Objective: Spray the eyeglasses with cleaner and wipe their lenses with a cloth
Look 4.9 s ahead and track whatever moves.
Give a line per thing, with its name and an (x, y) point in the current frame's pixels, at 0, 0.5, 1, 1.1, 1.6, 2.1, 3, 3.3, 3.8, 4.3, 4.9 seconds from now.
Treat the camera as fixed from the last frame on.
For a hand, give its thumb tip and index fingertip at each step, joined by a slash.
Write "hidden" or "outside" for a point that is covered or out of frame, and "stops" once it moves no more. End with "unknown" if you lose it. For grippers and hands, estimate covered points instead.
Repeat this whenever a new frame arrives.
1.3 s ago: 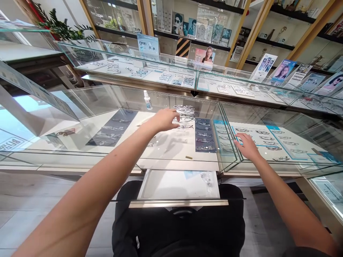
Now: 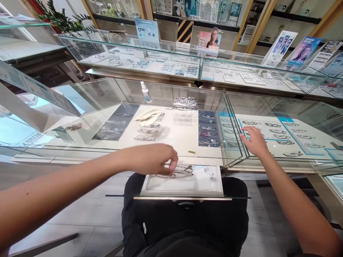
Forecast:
bunch of thin-framed eyeglasses: (180, 171) (183, 164) (176, 139) (176, 139) (175, 139) (176, 138) (175, 138) (172, 136) stops
bunch of dark-framed eyeglasses: (185, 106) (185, 106) (185, 106) (185, 106) (185, 106) (185, 106) (185, 106) (185, 106) (187, 105) (188, 104) (191, 168)
left hand: (169, 172)/(170, 175) (178, 165)/(176, 167) (172, 140)/(172, 143) (172, 140)/(172, 142) (172, 142)/(172, 142) (176, 141)/(174, 141) (179, 146)/(177, 143) (183, 178)/(186, 176) (185, 106)/(182, 104) (182, 109)/(181, 108) (181, 167)/(181, 169)

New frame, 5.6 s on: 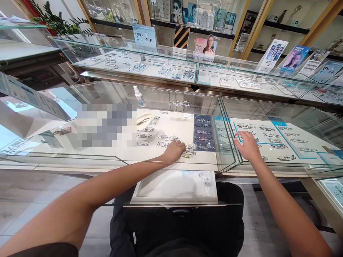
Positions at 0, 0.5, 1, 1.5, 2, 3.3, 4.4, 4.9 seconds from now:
bunch of dark-framed eyeglasses: (188, 151) (184, 130) (169, 128) (171, 128) stops
thin metal eyeglasses: (180, 104) (180, 104) (180, 104) (180, 104) (180, 104) (180, 104) (183, 102) (189, 161)
left hand: (184, 150)/(184, 153) (180, 132)/(184, 134) (171, 128)/(169, 129) (169, 129)/(168, 132) (172, 128)/(171, 128) (190, 181)/(186, 183) (184, 109)/(180, 108) (184, 161)/(184, 162)

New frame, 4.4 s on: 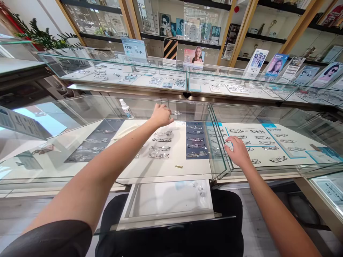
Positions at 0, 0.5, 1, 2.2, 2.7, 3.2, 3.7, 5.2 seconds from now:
thin metal eyeglasses: (173, 112) (176, 176) (176, 185) (172, 126) (166, 128) (166, 128) (164, 127) (162, 130)
left hand: (174, 119)/(171, 118) (170, 177)/(172, 177) (174, 189)/(168, 190) (172, 131)/(172, 127) (168, 130)/(167, 132) (167, 130)/(165, 132) (162, 134)/(162, 135) (132, 249)/(150, 213)

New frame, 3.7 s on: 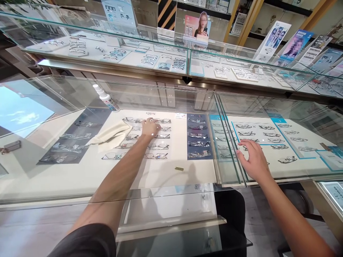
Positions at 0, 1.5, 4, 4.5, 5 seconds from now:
white drawer with papers: (169, 207) (172, 214) hidden hidden hidden
large white drawer: hidden hidden (27, 251) outside outside
left hand: (159, 128)/(159, 130) outside/(146, 244) outside outside outside
right hand: (239, 151)/(238, 146) (239, 150)/(238, 145) (210, 183)/(212, 161) (210, 182)/(213, 161) (209, 186)/(213, 162)

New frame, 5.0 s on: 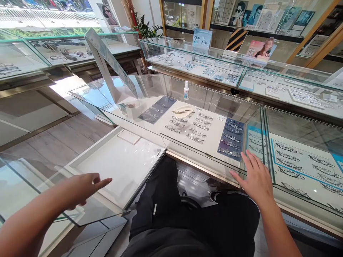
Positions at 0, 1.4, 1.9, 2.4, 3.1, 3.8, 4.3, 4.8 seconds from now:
bunch of wire-framed eyeglasses: (175, 126) (178, 126) (165, 138) (141, 161) (218, 133) (215, 133) stops
cream cleaning cloth: (183, 111) (183, 111) (183, 111) (183, 111) (183, 111) (183, 111) (177, 109) (147, 110)
left hand: (113, 178)/(100, 190) (173, 128)/(173, 129) unknown
right hand: (232, 169)/(242, 152) (235, 168)/(241, 151) (235, 167)/(241, 152) (235, 168)/(241, 153) (242, 159)/(248, 151) (243, 160)/(248, 151) stops

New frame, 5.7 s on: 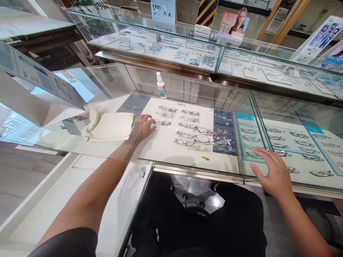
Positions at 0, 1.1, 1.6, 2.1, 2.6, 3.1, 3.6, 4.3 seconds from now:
bunch of metal-framed eyeglasses: (161, 121) hidden hidden (185, 128) (213, 116) (211, 117) (203, 119) (203, 119)

